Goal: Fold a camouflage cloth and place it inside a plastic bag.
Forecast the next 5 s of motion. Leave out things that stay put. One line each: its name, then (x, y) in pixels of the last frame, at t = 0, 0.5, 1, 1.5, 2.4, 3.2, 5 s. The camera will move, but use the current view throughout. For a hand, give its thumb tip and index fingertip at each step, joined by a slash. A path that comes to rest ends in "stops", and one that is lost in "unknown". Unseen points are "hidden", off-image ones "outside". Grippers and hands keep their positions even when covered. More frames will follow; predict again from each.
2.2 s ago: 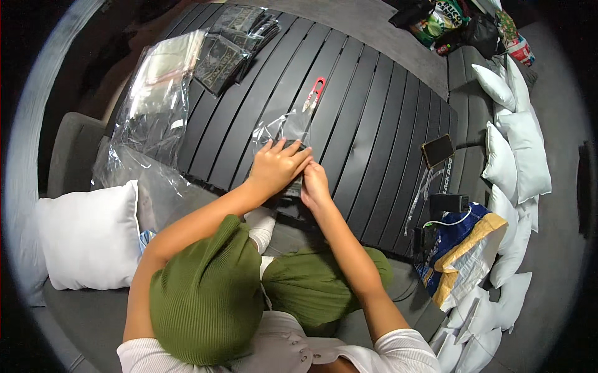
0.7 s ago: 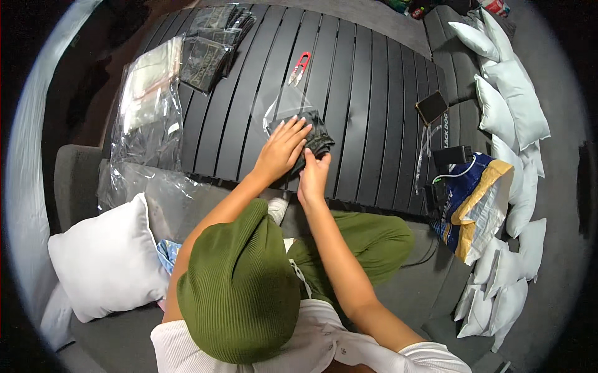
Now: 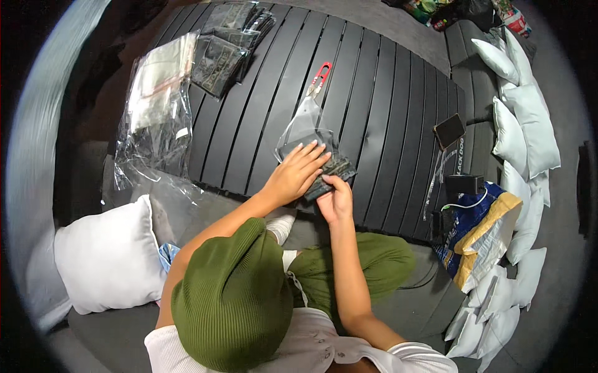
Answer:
folded camouflage cloth: (320, 165) (312, 163) (304, 151) (307, 145) (307, 140) (292, 171) (299, 187)
clear plastic bag: (312, 149) (303, 148) (301, 142) (307, 143) (306, 138) (290, 169) (301, 181)
left hand: (317, 171)/(328, 154) (313, 170)/(326, 152) (312, 173)/(319, 150) (316, 175)/(325, 155) (306, 181)/(319, 164) (286, 172)/(293, 151) (275, 139)/(278, 133)
right hand: (326, 176)/(326, 164) (320, 181)/(318, 166) (320, 167)/(319, 154) (322, 159)/(316, 149) (320, 165)/(308, 155) (301, 206)/(294, 200) (361, 150)/(358, 145)

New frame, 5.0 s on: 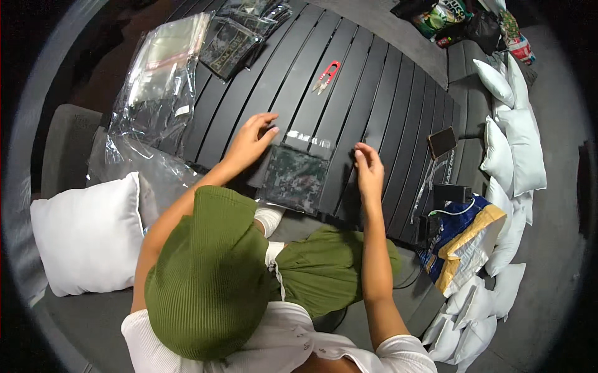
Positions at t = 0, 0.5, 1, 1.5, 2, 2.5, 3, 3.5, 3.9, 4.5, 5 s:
folded camouflage cloth: (295, 178) (292, 183) (292, 186) (288, 192) (290, 193) (290, 188) (289, 188) (289, 188) (290, 178) (290, 179) (284, 176)
clear plastic bag: (297, 172) (293, 178) (293, 180) (289, 186) (291, 185) (291, 180) (291, 181) (290, 180) (292, 171) (291, 172) (286, 171)
left hand: (276, 128)/(280, 122) (295, 157)/(302, 150) (297, 163)/(294, 152) (296, 170)/(297, 158) (289, 173)/(285, 159) (283, 169)/(279, 156) (282, 161)/(279, 154) (281, 159)/(274, 153) (274, 140)/(274, 127) (272, 132)/(267, 125) (268, 134)/(268, 119)
right hand: (358, 148)/(355, 143) (312, 165)/(315, 155) (311, 168)/(314, 161) (310, 177)/(310, 172) (310, 174)/(310, 171) (311, 174)/(311, 159) (313, 164)/(313, 162) (315, 163)/(313, 160) (342, 148)/(341, 142) (309, 134)/(310, 128) (277, 136)/(278, 130)

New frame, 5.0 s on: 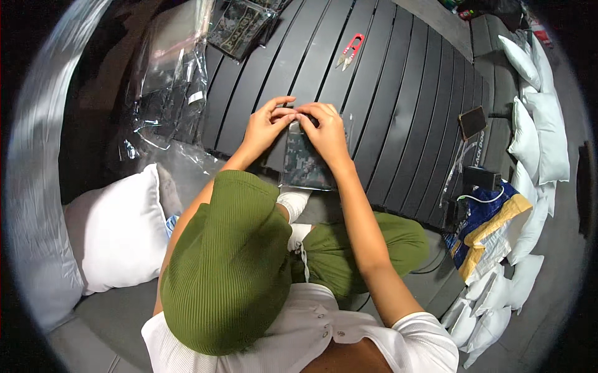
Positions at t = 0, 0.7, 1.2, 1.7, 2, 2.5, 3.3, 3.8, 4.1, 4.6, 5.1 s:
folded camouflage cloth: (311, 159) (316, 159) (315, 160) (324, 157) (326, 151) (321, 152) (319, 149) (319, 149) (316, 149) (312, 155) (317, 157)
clear plastic bag: (313, 153) (317, 153) (316, 154) (324, 149) (326, 144) (321, 145) (321, 141) (321, 141) (318, 142) (314, 148) (318, 156)
thin clear adhesive backing strip: hidden hidden hidden (332, 104) (403, 109) (349, 197) hidden hidden hidden hidden hidden
left hand: (292, 115)/(291, 99) (294, 117)/(290, 97) (295, 120)/(291, 97) (289, 119)/(282, 99) (292, 115)/(287, 96) (284, 116)/(280, 99) (285, 113)/(283, 99) (283, 119)/(283, 102) (286, 126)/(283, 105) (288, 127)/(279, 103) (294, 128)/(293, 111)
right hand: (302, 116)/(303, 110) (304, 118)/(305, 114) (305, 116)/(309, 115) (356, 98)/(352, 98) (434, 120)/(432, 117) (357, 205)/(358, 206) (311, 207)/(318, 189) (325, 219)/(316, 203) (346, 172)/(342, 152) (336, 143)/(348, 134) (344, 138)/(345, 138)

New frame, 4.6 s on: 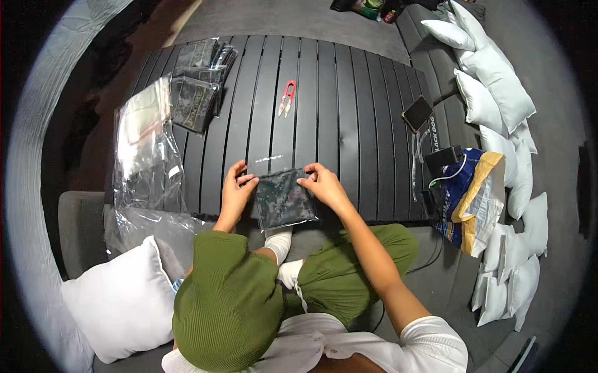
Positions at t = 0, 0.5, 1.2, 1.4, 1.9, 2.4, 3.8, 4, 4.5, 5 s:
folded camouflage cloth: (284, 198) (287, 198) (292, 199) (292, 199) (295, 197) (298, 197) (294, 196) stops
clear plastic bag: (283, 191) (287, 196) (291, 197) (292, 197) (293, 192) (295, 191) (293, 193) stops
left hand: (256, 180)/(244, 161) (260, 179)/(256, 165) (269, 179)/(272, 173) (272, 179)/(272, 175) (265, 163)/(267, 165) (266, 160)/(268, 161) (264, 160)/(265, 160) (264, 167)/(264, 166) (259, 176)/(261, 173) (260, 180)/(260, 175)
right hand: (300, 181)/(309, 170) (303, 174)/(305, 174) (314, 169)/(312, 171) (315, 168)/(314, 169) (317, 160)/(316, 162) (318, 151)/(316, 152) (324, 160)/(321, 158) (324, 165)/(320, 162) (324, 175)/(320, 171) (327, 183)/(321, 179)

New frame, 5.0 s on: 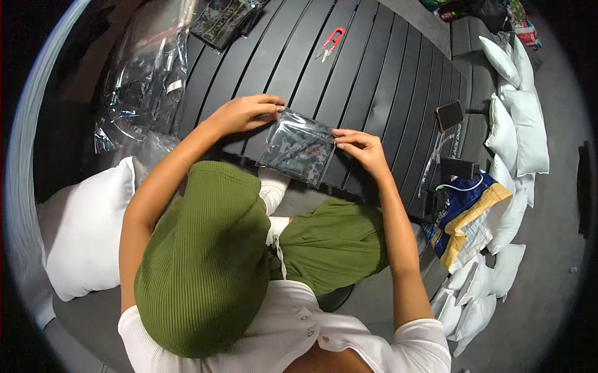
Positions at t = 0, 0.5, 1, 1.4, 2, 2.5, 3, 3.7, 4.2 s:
folded camouflage cloth: (299, 151) (296, 151) (295, 154) (299, 157) (298, 156) (305, 144) (325, 116) (315, 118) (311, 113)
clear plastic bag: (299, 147) (296, 148) (295, 152) (300, 154) (299, 154) (306, 142) (325, 114) (315, 116) (312, 112)
left hand: (271, 120)/(274, 114) (269, 124)/(277, 116) (265, 125)/(273, 121) (271, 122)/(279, 115) (273, 108)/(274, 102) (292, 108)/(289, 105) (264, 143)/(275, 131) (304, 136)/(317, 92) (289, 140)/(309, 89)
right hand: (342, 146)/(337, 140) (340, 148)/(335, 142) (342, 164)/(328, 149) (380, 148)/(373, 145) (355, 152)/(351, 147) (350, 139)/(349, 135) (362, 179)/(361, 173) (319, 131)/(336, 98) (308, 134)/(328, 93)

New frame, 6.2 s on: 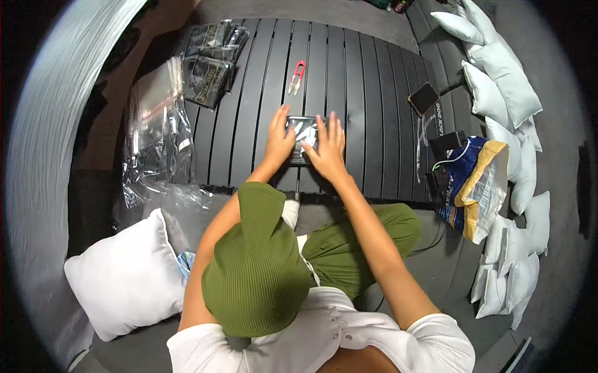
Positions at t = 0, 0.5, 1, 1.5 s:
folded camouflage cloth: (303, 141) (306, 150) (323, 148) (300, 145)
clear plastic bag: (303, 140) (306, 148) (323, 146) (300, 143)
left hand: (296, 129)/(296, 109) (288, 134)/(284, 124) (302, 142)/(306, 143) (289, 144)/(291, 137)
right hand: (307, 140)/(321, 115) (326, 140)/(324, 138) (359, 135)/(341, 132) (333, 154)/(328, 142)

